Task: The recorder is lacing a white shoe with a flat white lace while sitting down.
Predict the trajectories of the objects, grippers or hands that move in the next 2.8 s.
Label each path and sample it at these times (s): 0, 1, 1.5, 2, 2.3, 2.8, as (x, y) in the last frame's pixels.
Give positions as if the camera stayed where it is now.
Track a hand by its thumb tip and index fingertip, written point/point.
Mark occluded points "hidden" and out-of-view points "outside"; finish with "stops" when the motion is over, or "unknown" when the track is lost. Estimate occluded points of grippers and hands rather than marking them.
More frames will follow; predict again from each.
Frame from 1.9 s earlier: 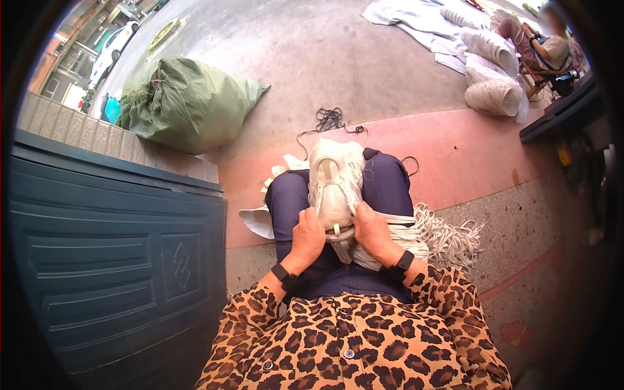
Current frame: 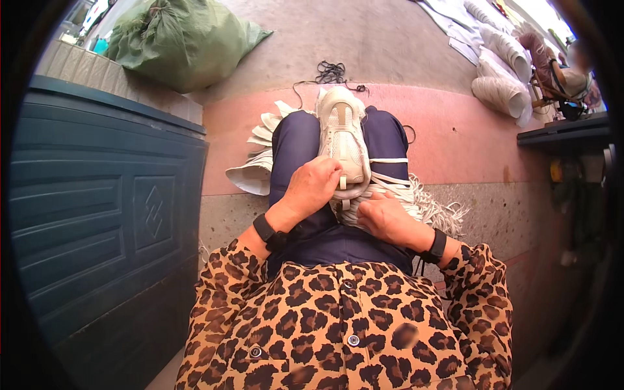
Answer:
flat white shoelace: hidden (386, 171) (381, 179) stops
left hand: (338, 171)/(337, 170) (336, 164)/(336, 161) (340, 152)/(336, 141) (348, 185)/(352, 170) (352, 190)/(354, 174) (349, 192)/(352, 174)
right hand: (362, 224)/(366, 223) (360, 110)/(360, 118) (358, 138)/(359, 138) (358, 134)/(360, 135) (357, 134)/(360, 138) (351, 137)/(352, 138)

